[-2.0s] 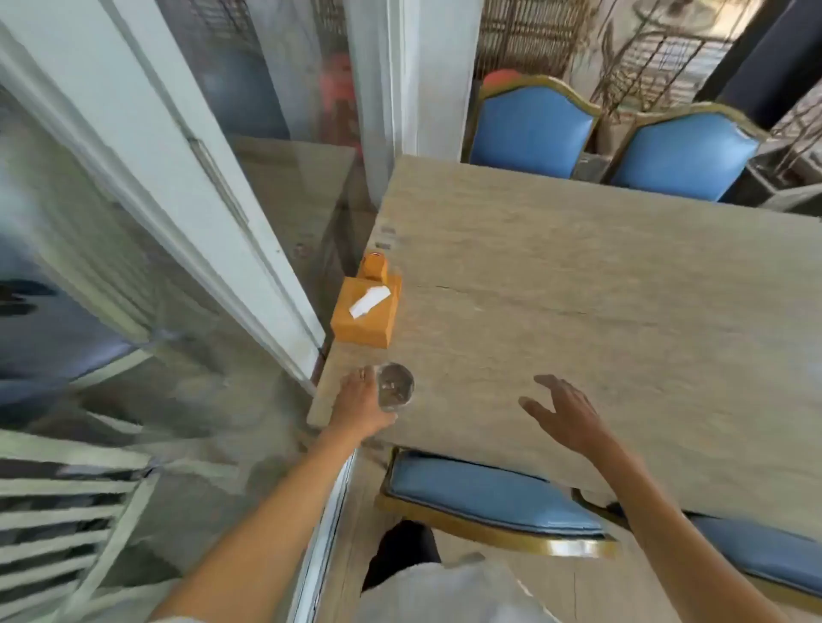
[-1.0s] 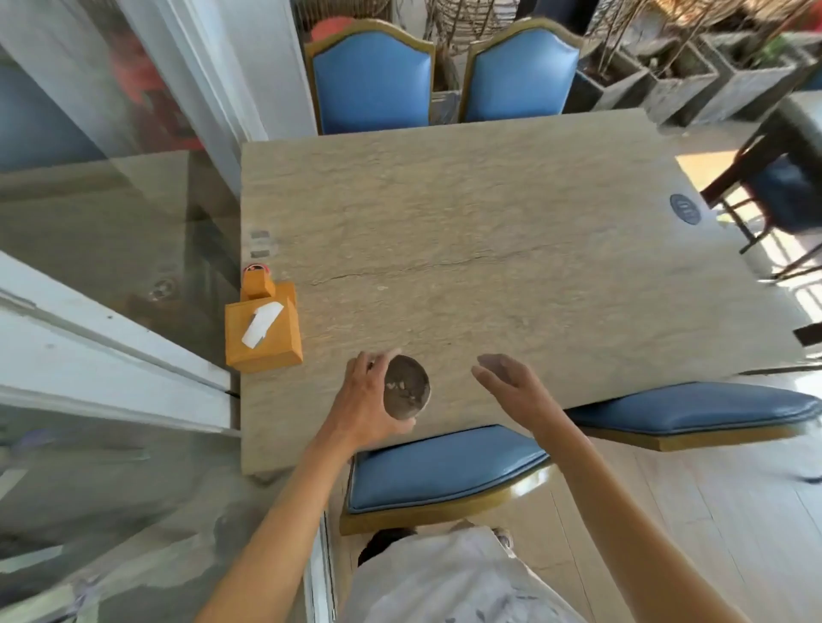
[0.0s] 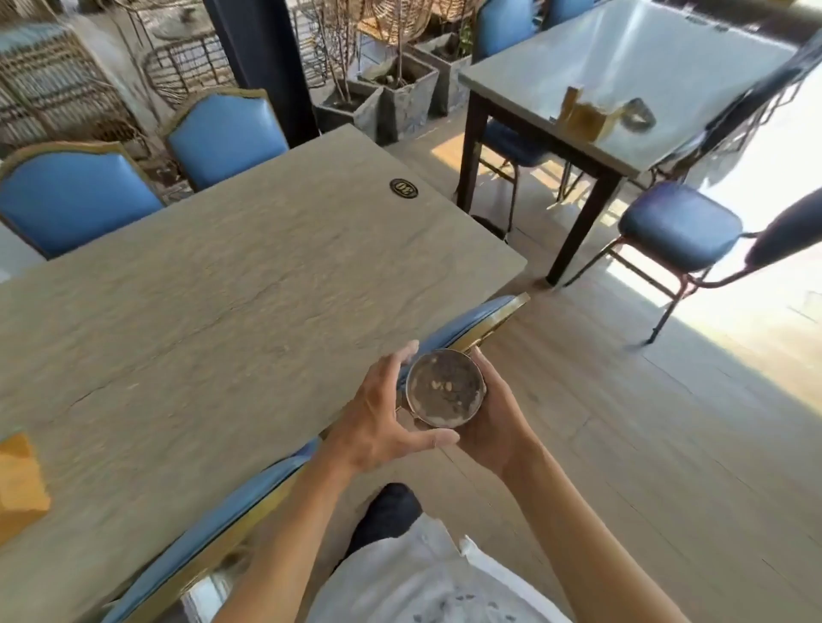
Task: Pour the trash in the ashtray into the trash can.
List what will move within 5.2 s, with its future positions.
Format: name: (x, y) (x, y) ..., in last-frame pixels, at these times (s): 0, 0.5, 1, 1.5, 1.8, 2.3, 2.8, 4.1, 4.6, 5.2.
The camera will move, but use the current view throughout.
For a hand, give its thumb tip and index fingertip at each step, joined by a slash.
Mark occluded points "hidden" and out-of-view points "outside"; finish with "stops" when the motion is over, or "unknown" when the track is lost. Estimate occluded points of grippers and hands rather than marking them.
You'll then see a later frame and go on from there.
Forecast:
round metal ashtray: (444, 388) (577, 301) (639, 242) (634, 180) (598, 159) (539, 146) (500, 183) (475, 234) (474, 239) (465, 236)
left hand: (458, 436)/(418, 341) (522, 295)/(508, 265) (574, 234)/(568, 221) (594, 194)/(582, 184) (574, 181)/(560, 176) (513, 181)/(499, 185) (486, 219)/(476, 230) (461, 262)/(458, 270) stops
right hand: (473, 350)/(427, 367) (596, 269)/(552, 287) (658, 212)/(615, 237) (644, 152)/(615, 179) (603, 136)/(582, 160) (538, 126)/(527, 150) (497, 167)/(494, 189) (464, 226)/(471, 240) (458, 228)/(470, 245) (459, 237)/(465, 235)

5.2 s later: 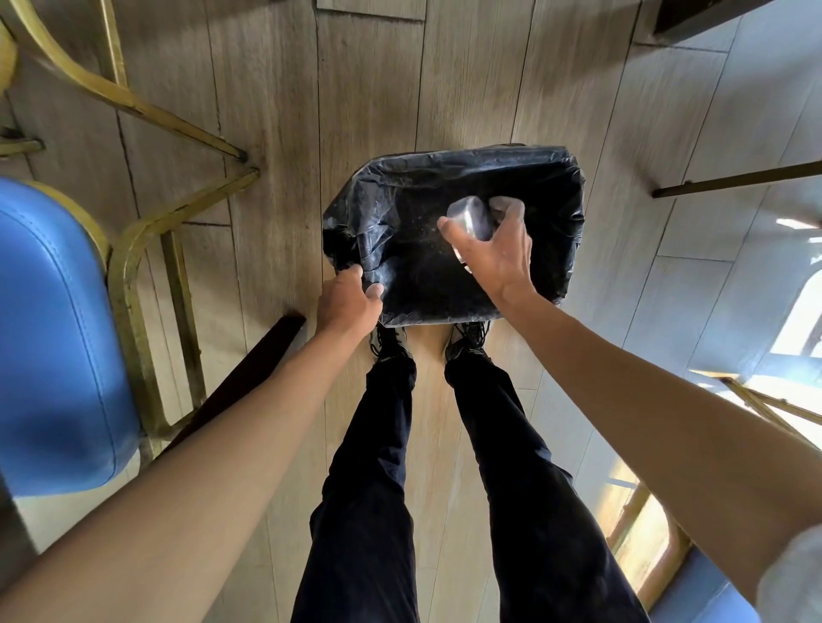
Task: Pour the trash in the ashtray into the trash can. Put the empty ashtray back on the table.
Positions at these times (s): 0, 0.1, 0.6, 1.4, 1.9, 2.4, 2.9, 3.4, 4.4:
round metal ashtray: (470, 226) (463, 235) (441, 249) (508, 249) (595, 336) hidden hidden hidden outside
left hand: (378, 282)/(360, 278) (378, 280)/(358, 275) (379, 280)/(355, 265) (388, 297)/(365, 288) (401, 396)/(363, 347) unknown
right hand: (442, 222)/(489, 209) (431, 233)/(482, 209) (409, 271)/(453, 226) (537, 223)/(502, 227) (685, 302)/(583, 296) unknown

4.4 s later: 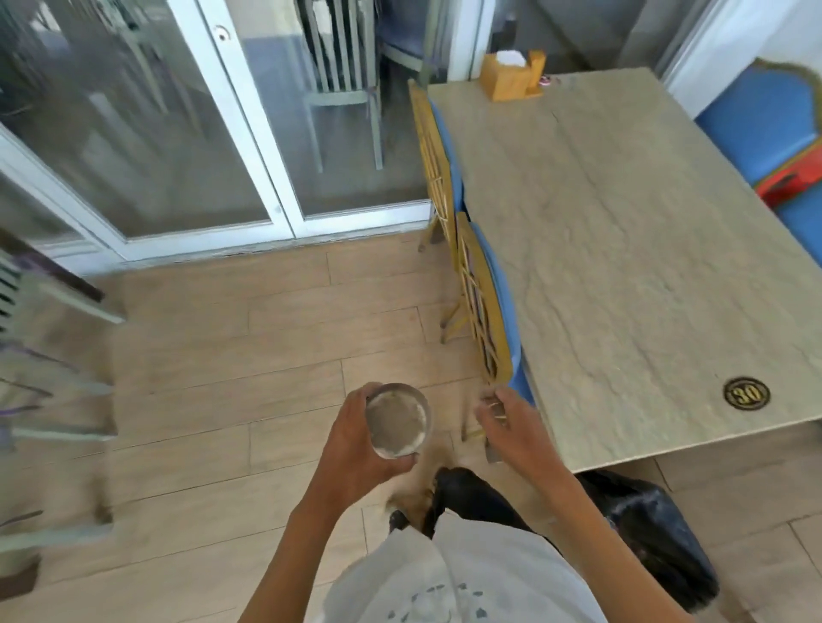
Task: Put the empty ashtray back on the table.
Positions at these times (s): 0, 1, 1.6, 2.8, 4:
round metal ashtray: (396, 420) (406, 161) (484, 111) (567, 172) (610, 192)
left hand: (422, 463)/(388, 387) (411, 186)/(409, 144) (470, 124)/(501, 101) (554, 182)/(580, 166) (598, 203)/(605, 182)
right hand: (476, 406)/(475, 400) (469, 189)/(470, 189) (507, 200)/(526, 212) (531, 228)/(579, 231) (536, 228)/(581, 231)

